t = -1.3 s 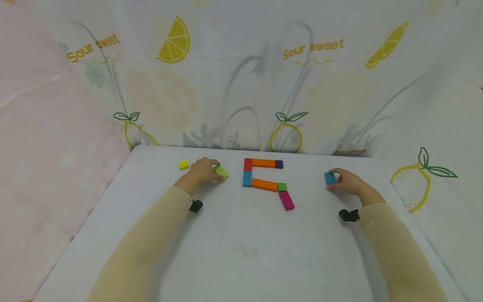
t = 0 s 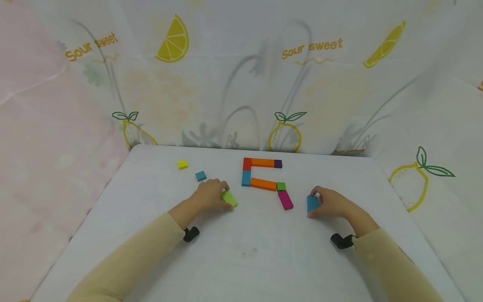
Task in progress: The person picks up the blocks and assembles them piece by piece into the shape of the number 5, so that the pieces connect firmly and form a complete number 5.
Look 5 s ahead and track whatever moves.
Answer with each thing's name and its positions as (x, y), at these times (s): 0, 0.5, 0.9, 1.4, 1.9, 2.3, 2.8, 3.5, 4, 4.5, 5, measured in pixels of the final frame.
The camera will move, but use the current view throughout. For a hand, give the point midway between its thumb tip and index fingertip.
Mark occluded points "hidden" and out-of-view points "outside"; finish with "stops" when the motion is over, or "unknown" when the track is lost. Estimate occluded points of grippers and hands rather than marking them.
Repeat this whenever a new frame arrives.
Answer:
light green rectangular block: (230, 199) (234, 204) (236, 207) (243, 215) (254, 223) (256, 225) (258, 227) (258, 226) (259, 225) stops
blue rectangular block: (312, 204) (308, 209) (306, 213) (296, 219) (288, 221) (288, 221) (286, 220) stops
left hand: (227, 200) (229, 204) (229, 206) (237, 214) (247, 224) (248, 224) (248, 227) (249, 225) (250, 226) (251, 226) (254, 226)
right hand: (306, 207) (304, 211) (304, 216) (294, 223) (287, 224) (287, 224) (285, 225) (280, 224) (281, 222) stops

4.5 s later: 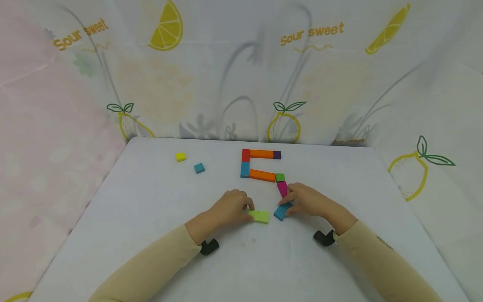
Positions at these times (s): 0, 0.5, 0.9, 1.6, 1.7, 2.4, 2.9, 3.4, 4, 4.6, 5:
left hand: (250, 217) (253, 217) (254, 217) (254, 217) (254, 217) (254, 216) (253, 214) (238, 199) (210, 178) (195, 168) (193, 166)
right hand: (278, 212) (277, 211) (277, 211) (277, 211) (277, 211) (278, 212) (277, 209) (275, 205) (261, 214) (258, 217) (258, 218)

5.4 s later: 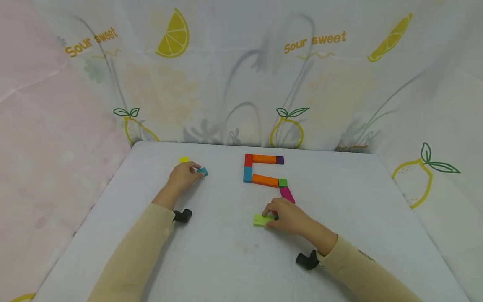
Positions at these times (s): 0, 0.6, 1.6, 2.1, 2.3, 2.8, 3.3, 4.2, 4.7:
small blue square block: (202, 172) (202, 171) (218, 185) (229, 200) (232, 203) (235, 207) (236, 207) (243, 212) (246, 215)
left hand: (196, 172) (196, 172) (212, 187) (224, 202) (227, 206) (231, 210) (234, 208) (238, 213) (243, 217)

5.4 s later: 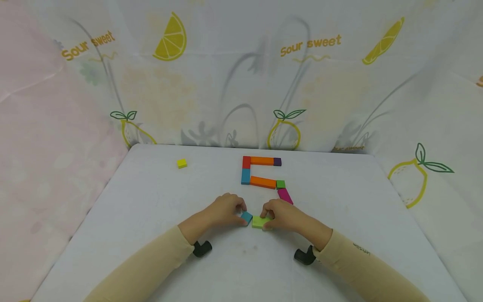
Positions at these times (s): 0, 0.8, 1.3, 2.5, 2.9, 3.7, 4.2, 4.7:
small yellow square block: (182, 163) (182, 163) (182, 163) (182, 163) (182, 163) (187, 165) (199, 175) (211, 187)
left hand: (242, 219) (238, 210) (207, 180) (177, 163) (175, 164) (181, 167) (194, 177) (205, 189)

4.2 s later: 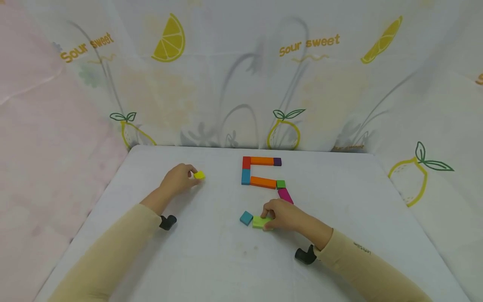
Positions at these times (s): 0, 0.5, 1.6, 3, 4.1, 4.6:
small yellow square block: (199, 175) (211, 187) (233, 204) (237, 207) stops
left hand: (194, 178) (205, 190) (227, 208) (234, 210) stops

